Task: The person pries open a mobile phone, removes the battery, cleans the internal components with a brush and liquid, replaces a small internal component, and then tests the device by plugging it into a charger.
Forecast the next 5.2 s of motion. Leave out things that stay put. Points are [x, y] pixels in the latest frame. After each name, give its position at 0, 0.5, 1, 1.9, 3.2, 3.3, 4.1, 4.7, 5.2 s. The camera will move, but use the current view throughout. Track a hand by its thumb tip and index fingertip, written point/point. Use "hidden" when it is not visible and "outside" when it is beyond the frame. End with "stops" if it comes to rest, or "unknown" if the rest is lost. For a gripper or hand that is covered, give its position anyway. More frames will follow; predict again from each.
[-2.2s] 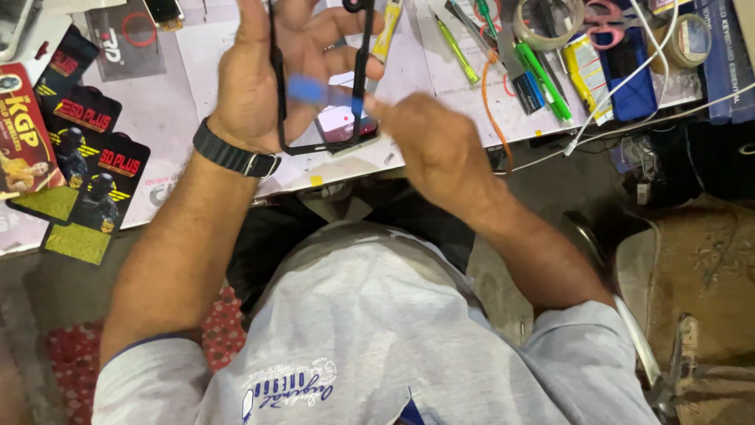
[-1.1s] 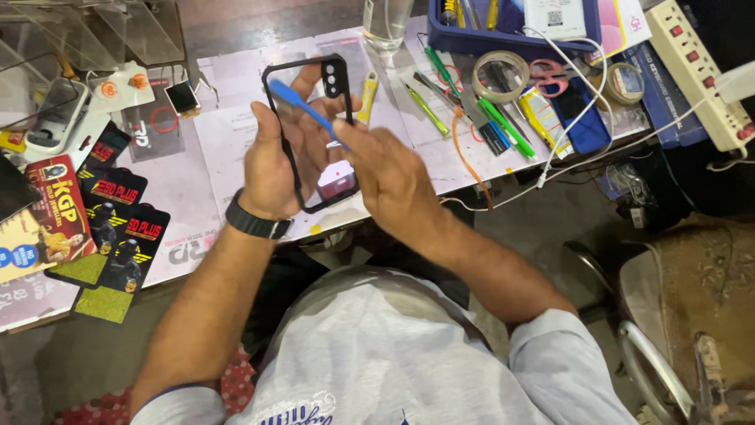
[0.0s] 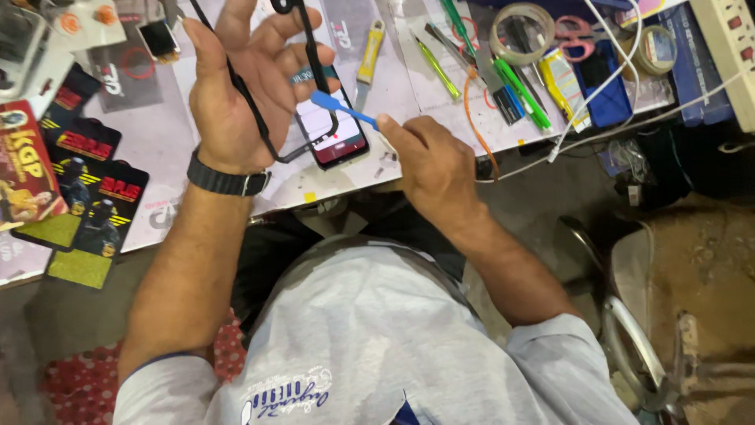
clear phone case with black rim: [269, 68] [254, 67] [310, 107] [265, 108] [200, 117] [207, 113] [276, 155] [251, 125] [277, 110]
blue toothbrush: [372, 123] [337, 182] [393, 114] [435, 101] [464, 90] stops
black smartphone: [327, 116] [327, 116] [327, 116] [327, 116] [265, 80] [248, 73] [194, 104] [162, 117] [172, 115]
left hand: [183, 42]/outside [169, 42]/outside [280, 75]/[299, 39] [223, 74]/[257, 98] [137, 97]/[199, 66] [144, 98]/[208, 65] [219, 89]/[288, 81] [198, 89]/[287, 81] [239, 104]/[294, 95]
right hand: [399, 147]/[381, 125] [356, 191]/[347, 168] [353, 144]/[364, 93] [443, 119]/[446, 105] [321, 57]/[317, 35] [323, 43]/[322, 35] [310, 68]/[316, 25] [305, 92]/[306, 36] [297, 109]/[307, 25]

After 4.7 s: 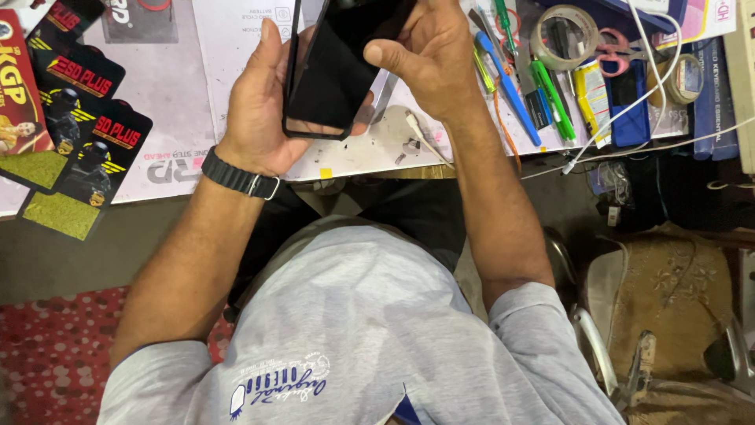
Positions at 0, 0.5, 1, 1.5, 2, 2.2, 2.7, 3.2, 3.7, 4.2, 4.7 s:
clear phone case with black rim: [302, 77] [332, 65] [340, 58] [337, 61] [335, 60] [338, 74] [296, 66] [310, 68] [349, 96] [355, 97] [356, 91]
black smartphone: [342, 57] [340, 60] [340, 62] [334, 75] [334, 74] [338, 74] [296, 66] [310, 68] [349, 94] [355, 95] [356, 88]
white charging cable: [578, 161] [578, 161] [578, 161] [578, 161] [578, 161] [578, 161] [578, 161] [547, 170] stops
left hand: [256, 22]/[349, 35] [298, 49]/[353, 52] [321, 76]/[322, 31] [313, 61]/[312, 41] [314, 58]/[309, 33] [283, 36]/[348, 36] [242, 24]/[323, 36] [271, 21]/[327, 27] [313, 47]/[374, 61] [323, 51]/[383, 66] [326, 47]/[373, 48]
right hand: [370, 52]/outside [349, 69]/outside [352, 68]/[362, 27] [359, 80]/[355, 46] [361, 59]/[358, 31] [391, 4]/outside [407, 107]/[418, 89] [415, 133]/[421, 119] [382, 169]/[404, 148] [388, 162]/[409, 148] [387, 166]/[405, 147]

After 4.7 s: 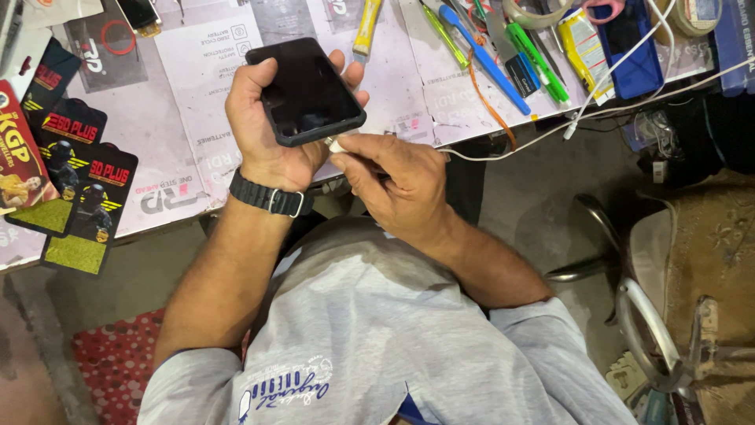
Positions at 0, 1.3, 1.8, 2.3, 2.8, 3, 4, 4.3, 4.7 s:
clear phone case with black rim: [306, 93] [252, 72] [257, 74] [267, 69] [315, 56] [317, 57] [320, 50] [318, 49] [318, 39]
black smartphone: [306, 91] [252, 72] [257, 74] [267, 69] [315, 56] [317, 57] [320, 50] [318, 49] [318, 39]
white charging cable: [537, 138] [542, 140] [539, 139] [537, 137] [532, 134] [524, 128] [469, 80] [463, 81] [399, 132]
left hand: [264, 58]/[314, 49] [248, 64]/[257, 25] [255, 64]/[272, 33] [263, 58]/[288, 19] [262, 8]/[320, 2] outside/[324, 4] [249, 5]/[342, 14] [249, 5]/[343, 14] [255, 13]/[337, 17]
right hand: [336, 159]/[345, 138] [349, 138]/[351, 124] [349, 141]/[349, 130] [362, 126]/[381, 96] [375, 86]/[351, 80] [376, 89]/[350, 80] [382, 104]/[363, 100] [382, 106]/[364, 101] [362, 123]/[360, 82]

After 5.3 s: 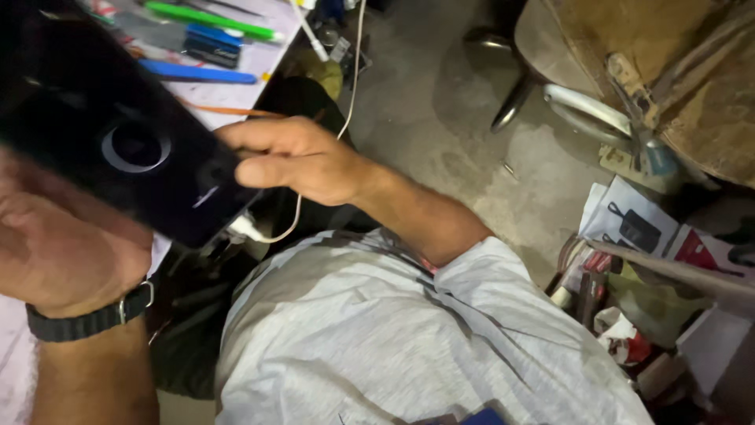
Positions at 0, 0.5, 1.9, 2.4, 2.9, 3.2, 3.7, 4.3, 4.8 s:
clear phone case with black rim: [106, 124] [509, 52] hidden hidden hidden hidden hidden hidden hidden
black smartphone: [106, 124] [510, 48] hidden hidden hidden hidden hidden hidden hidden
white charging cable: [347, 124] [601, 68] hidden hidden outside stops
yellow-handled knife: [59, 89] [59, 89] [59, 89] [59, 89] [59, 89] [59, 89] [59, 89] [156, 98] outside
left hand: [5, 208]/[82, 161] [118, 175]/[117, 198] [265, 172]/[146, 125] [281, 165]/[151, 121] [269, 159]/[147, 120] [274, 147]/[170, 80] [155, 185]/[138, 203] [126, 197]/[120, 213] [133, 191]/[122, 205]
right hand: [249, 171]/[209, 149] [544, 63]/[532, 32] unknown

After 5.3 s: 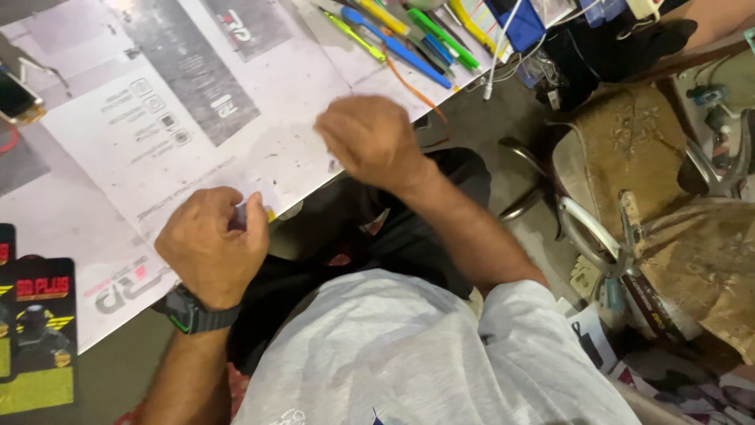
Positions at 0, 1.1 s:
left hand: [252, 196]/[237, 204] [352, 160]/[344, 80]
right hand: [320, 129]/[325, 120] [338, 343]/[310, 334]

